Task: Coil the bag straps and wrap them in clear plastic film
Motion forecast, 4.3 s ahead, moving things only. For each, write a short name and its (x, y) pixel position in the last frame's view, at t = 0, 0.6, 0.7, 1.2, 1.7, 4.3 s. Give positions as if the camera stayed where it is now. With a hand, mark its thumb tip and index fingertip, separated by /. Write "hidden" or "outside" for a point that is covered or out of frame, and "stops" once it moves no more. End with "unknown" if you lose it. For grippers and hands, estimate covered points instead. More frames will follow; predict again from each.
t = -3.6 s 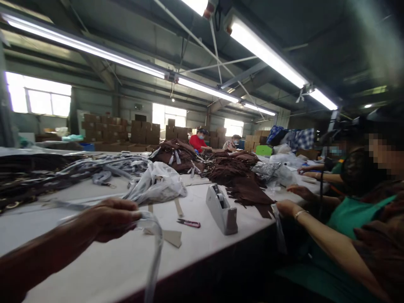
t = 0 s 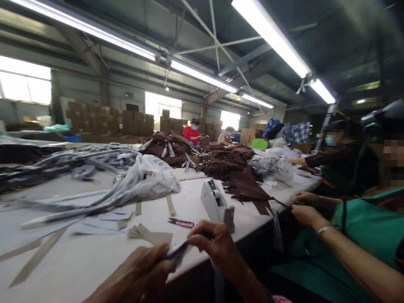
bag strap in clear plastic sleeve: (180, 251) (137, 223) (129, 249) (127, 265) (139, 260) (78, 295)
left hand: (171, 265)/(171, 271) (141, 206)/(147, 205) (132, 248)/(131, 256) (129, 235)/(131, 265) (131, 233)/(144, 243) (57, 296)/(60, 289)
right hand: (188, 241)/(189, 245) (142, 271)/(136, 273) (143, 291)/(150, 264) (148, 232)/(141, 248) (144, 251)/(139, 261) (91, 297)/(98, 275)

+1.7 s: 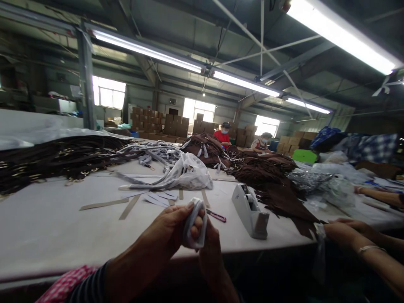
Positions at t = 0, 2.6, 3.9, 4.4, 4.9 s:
bag strap in clear plastic sleeve: (195, 224) (157, 233) (162, 227) (162, 231) (161, 222)
left hand: (198, 202)/(201, 212) (150, 228)/(148, 226) (153, 236)/(160, 236) (149, 235)/(159, 239) (168, 235)/(168, 231)
right hand: (196, 221)/(189, 228) (163, 238)/(165, 228) (191, 244)/(186, 242) (183, 227)/(168, 226) (177, 227)/(169, 228)

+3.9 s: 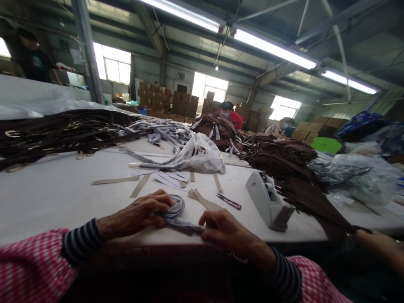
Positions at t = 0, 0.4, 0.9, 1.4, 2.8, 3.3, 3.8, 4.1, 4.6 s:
bag strap in clear plastic sleeve: (174, 210) (174, 215) (173, 204) (171, 206) hidden (171, 180) (178, 191) (182, 190) (177, 191)
tan cardboard strip: (218, 183) (218, 183) (218, 183) (218, 183) (212, 180) (205, 186) (193, 213) (194, 217) (187, 213)
left hand: (165, 219)/(172, 220) (161, 218)/(171, 224) (180, 219)/(180, 214) (163, 223)/(173, 215) unknown
right hand: (205, 231)/(200, 228) (196, 212)/(181, 210) (189, 211)/(181, 212) (175, 219)/(178, 218) (212, 177)/(215, 176) (201, 187)/(204, 192) (188, 206)/(190, 212) (180, 197)/(177, 201) (194, 204)/(191, 193)

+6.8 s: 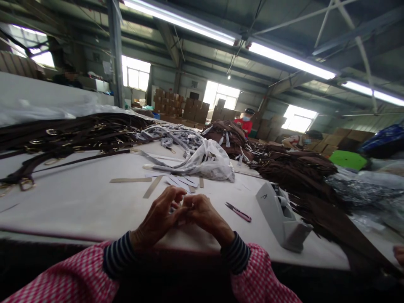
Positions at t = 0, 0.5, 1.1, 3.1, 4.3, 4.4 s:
bag strap in clear plastic sleeve: (180, 205) (179, 206) (179, 202) (206, 161) (217, 196) (215, 197)
white paper strip: hidden hidden hidden (203, 164) (216, 201) (213, 199)
piece of clear tape: hidden hidden hidden hidden (303, 215) (312, 230)
left hand: (185, 205)/(186, 198) (182, 223)/(186, 219) (178, 226)/(186, 213) (203, 166)/(202, 168) (216, 205)/(216, 201) (214, 202)/(212, 199)
right hand: (180, 217)/(185, 217) (184, 215)/(180, 218) (186, 213)/(183, 219) (216, 195)/(214, 191) (308, 219)/(310, 226) (311, 228)/(315, 240)

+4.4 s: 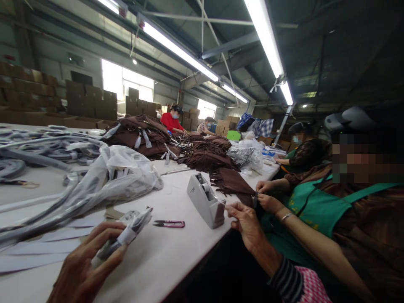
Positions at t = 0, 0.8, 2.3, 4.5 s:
bag strap in clear plastic sleeve: (128, 232) (120, 230) (118, 251) hidden
piece of clear tape: (224, 205) (133, 233) hidden hidden
right hand: (223, 204)/(227, 210) (130, 230)/(141, 241) (127, 238)/(113, 229) (98, 172)/(104, 176)

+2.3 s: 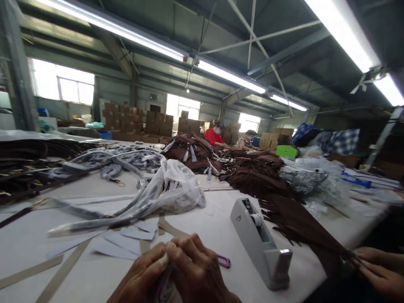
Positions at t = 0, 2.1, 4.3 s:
long clear plastic-sleeved strap: hidden (156, 193) (214, 254)
right hand: (175, 264)/(165, 249) (158, 182)/(161, 186) (284, 298)/outside

